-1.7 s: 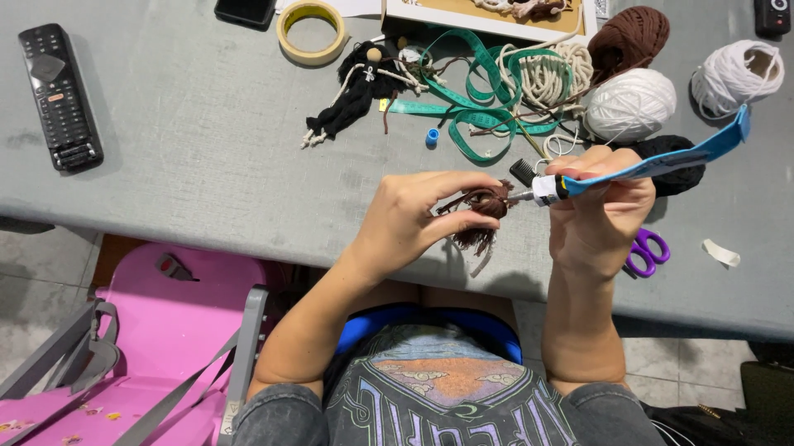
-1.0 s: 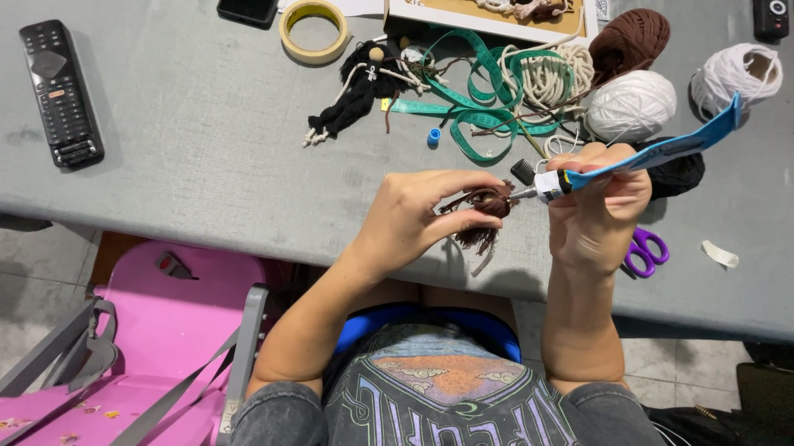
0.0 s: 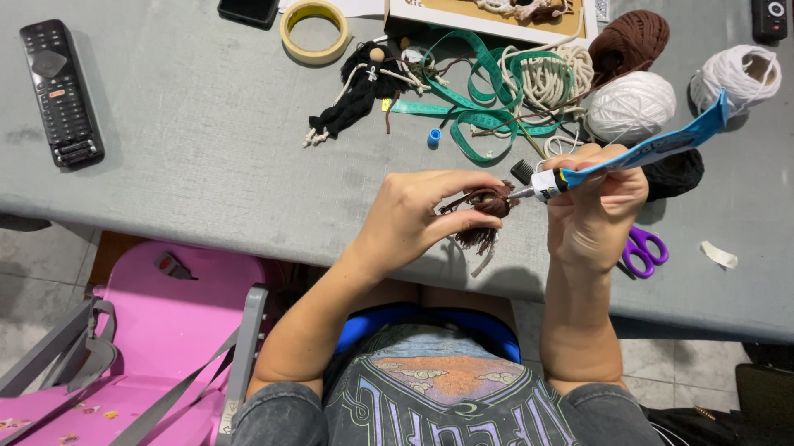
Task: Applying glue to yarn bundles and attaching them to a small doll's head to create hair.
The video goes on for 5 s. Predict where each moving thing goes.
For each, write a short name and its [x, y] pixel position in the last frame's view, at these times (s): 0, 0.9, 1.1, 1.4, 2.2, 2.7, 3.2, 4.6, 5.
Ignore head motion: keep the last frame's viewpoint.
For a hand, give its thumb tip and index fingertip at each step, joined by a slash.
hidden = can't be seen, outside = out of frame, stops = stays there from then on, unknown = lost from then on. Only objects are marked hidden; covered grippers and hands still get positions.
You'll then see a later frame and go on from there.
blue glue tube: [628, 157] [611, 129] [583, 122] [586, 123] [581, 117] [610, 130] [609, 139] [622, 152] [629, 180]
left hand: [496, 227]/[500, 188] [492, 214]/[494, 178] [487, 214]/[490, 178] [483, 212]/[484, 176] [482, 210]/[482, 176] [484, 210]/[486, 175] stops
right hand: [583, 175]/[575, 170] [606, 144]/[584, 132] [584, 134]/[575, 110] [595, 128]/[579, 110] [591, 121]/[584, 99] [598, 149]/[586, 126] [593, 155]/[581, 137] [593, 165]/[584, 150] [582, 186]/[577, 174]

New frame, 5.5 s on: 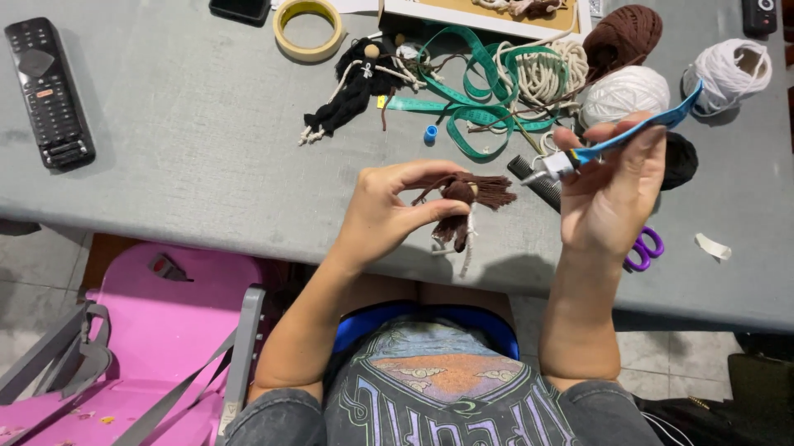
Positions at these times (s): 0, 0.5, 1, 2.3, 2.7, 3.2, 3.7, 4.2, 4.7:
small macrame doll with brown yarn hair: [457, 209] [456, 211] [468, 210] [474, 201] stops
blue glue tube: [624, 136] [622, 133] [618, 131] [618, 163] [609, 175] [610, 186] [612, 191] [620, 195] [609, 194]
left hand: [465, 211]/[460, 174] [463, 214]/[461, 179] [476, 213]/[471, 179] [485, 208]/[480, 167] [486, 210]/[480, 169] [486, 211]/[482, 170] [482, 205]/[479, 170] [478, 210]/[479, 174] [481, 219]/[473, 176]
right hand: [654, 132]/[622, 130] [625, 141]/[632, 120] [620, 139]/[628, 114] [597, 168]/[605, 153] [582, 177]/[590, 167] [575, 185]/[593, 175] [579, 188]/[590, 182] [583, 197]/[596, 184] [572, 197]/[585, 181]

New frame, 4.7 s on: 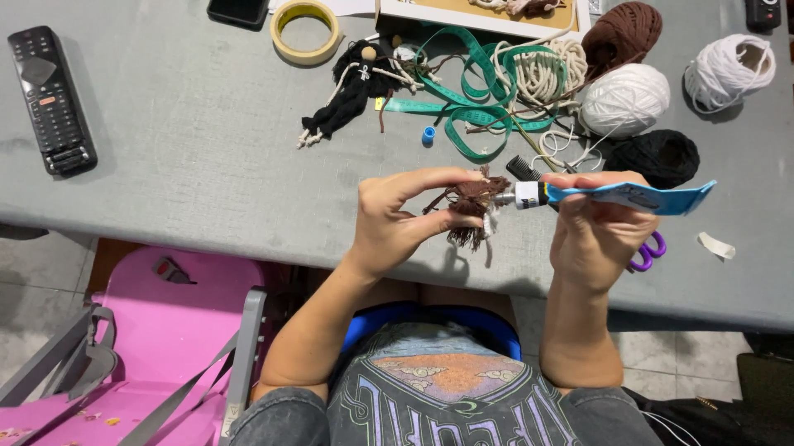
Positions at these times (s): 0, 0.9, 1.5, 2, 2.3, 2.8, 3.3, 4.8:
small macrame doll with brown yarn hair: [471, 209] [474, 215] [476, 217] [477, 218] [479, 222] [478, 230] [471, 226] [475, 218]
blue glue tube: [608, 195] [617, 200] [620, 224] [610, 249] [605, 259] [621, 257] [638, 245] [630, 242]
left hand: [478, 221]/[470, 178] [481, 224]/[470, 179] [484, 226]/[474, 179] [481, 225]/[476, 180] [475, 227]/[480, 183] [475, 235]/[484, 194] [478, 236]/[490, 200] [472, 221]/[472, 180]
right hand: [570, 197]/[583, 182] [574, 198]/[592, 186] [573, 210]/[568, 212] [566, 233]/[565, 229] [572, 239]/[569, 237] [583, 239]/[575, 237] [590, 235]/[589, 222] [592, 232]/[594, 218]

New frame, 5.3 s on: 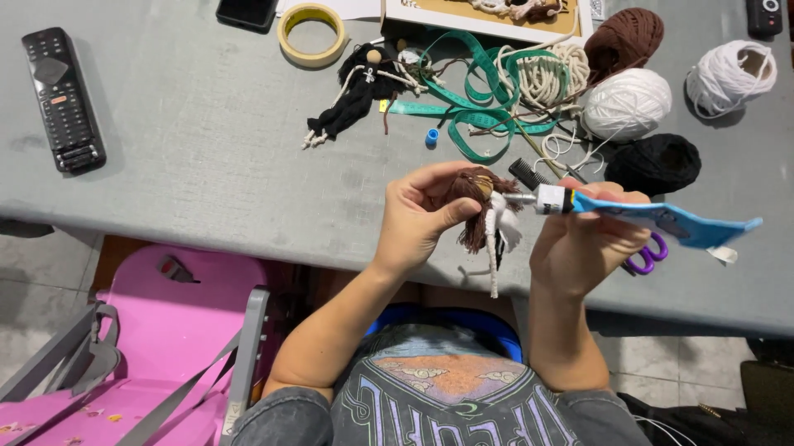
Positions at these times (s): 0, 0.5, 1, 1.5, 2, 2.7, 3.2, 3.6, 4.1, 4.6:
small macrame doll with brown yarn hair: [485, 209] [489, 212] [489, 212] [484, 204] [487, 202] [484, 209] [413, 214] [422, 217] [449, 214] [459, 213]
blue glue tube: [634, 212] [618, 232] [620, 238] [645, 221] [634, 232] [644, 156] [462, 137] [424, 150] stops
left hand: [478, 206]/[476, 169] [484, 211]/[484, 172] [486, 214]/[488, 175] [488, 214]/[486, 177] [484, 211]/[491, 180] [487, 210]/[487, 178] [418, 218]/[414, 177] [431, 217]/[429, 186] [455, 222]/[460, 190] [461, 220]/[466, 190]
right hand: [582, 207]/[602, 203] [572, 215]/[596, 217] [572, 219]/[596, 223] [583, 208]/[591, 205] [569, 218]/[596, 214] [616, 164]/[621, 148] [466, 146]/[474, 105] [471, 165]/[474, 149] [476, 194]/[472, 183] [489, 189]/[488, 185]

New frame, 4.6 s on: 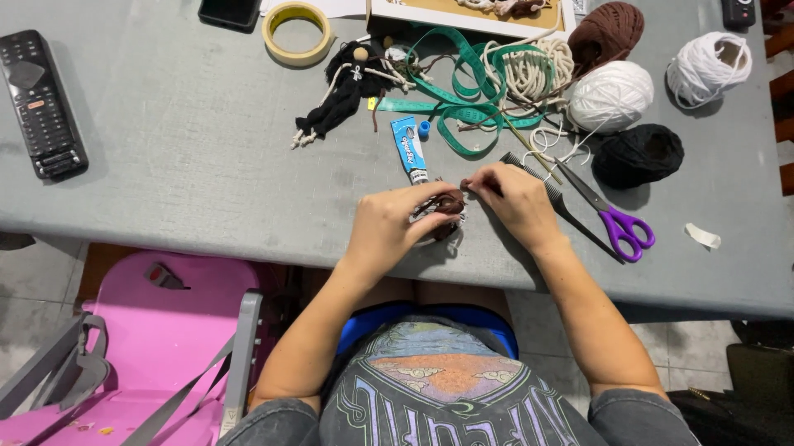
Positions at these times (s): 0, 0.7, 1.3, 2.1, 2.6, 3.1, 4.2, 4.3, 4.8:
small macrame doll with brown yarn hair: [447, 211] [464, 212] [470, 216] [479, 225] [481, 229] [487, 225] [486, 233] [480, 233] [495, 226]
small brown yarn bundle: [476, 186] [501, 207] [492, 210] [496, 218] hidden hidden hidden hidden hidden
left hand: [450, 217]/[453, 187] [468, 219]/[477, 189] [477, 221]/[482, 193] [486, 232]/[492, 202] [492, 233]/[497, 205] [497, 231]/[496, 204] [494, 240]/[496, 211] [489, 239]/[487, 209] [504, 233]/[488, 205]
right hand: [476, 186]/[475, 181] [489, 204]/[504, 204] [492, 207]/[490, 210] [495, 216]/[501, 212] [497, 220]/[495, 216] [497, 223]/[509, 219] [505, 225]/[501, 220] [495, 242]/[496, 220] [492, 212]/[499, 207]

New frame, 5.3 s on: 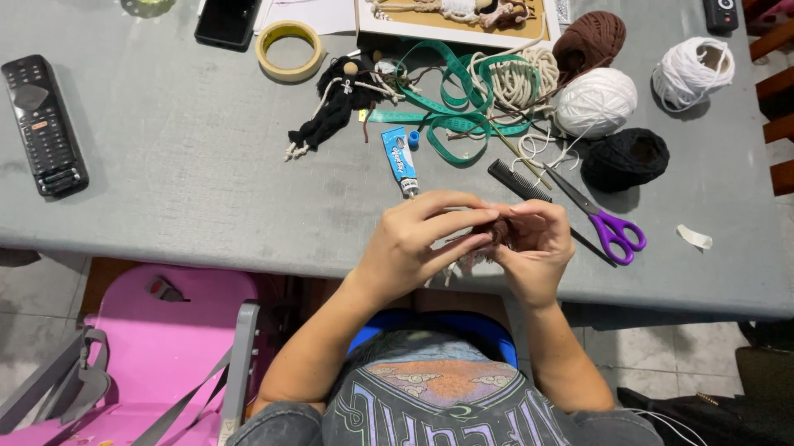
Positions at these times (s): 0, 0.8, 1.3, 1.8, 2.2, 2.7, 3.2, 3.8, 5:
small macrame doll with brown yarn hair: [490, 238] [489, 241] [510, 258] [504, 241] [496, 233] [485, 241] [475, 236] [476, 241] [460, 218]
left hand: [487, 236]/[494, 218] [481, 242]/[487, 231] [495, 261]/[499, 249] [498, 252]/[499, 219] [505, 250]/[497, 221] [476, 251]/[473, 221] [477, 242]/[477, 209] [481, 251]/[484, 216] [463, 227]/[463, 212]
right hand: [474, 237]/[515, 211] [477, 244]/[518, 222] [482, 259]/[544, 234] [484, 227]/[540, 231] [484, 244]/[520, 256] [481, 273]/[515, 244] [487, 232]/[492, 233] [502, 280]/[505, 253] [466, 221]/[479, 215]

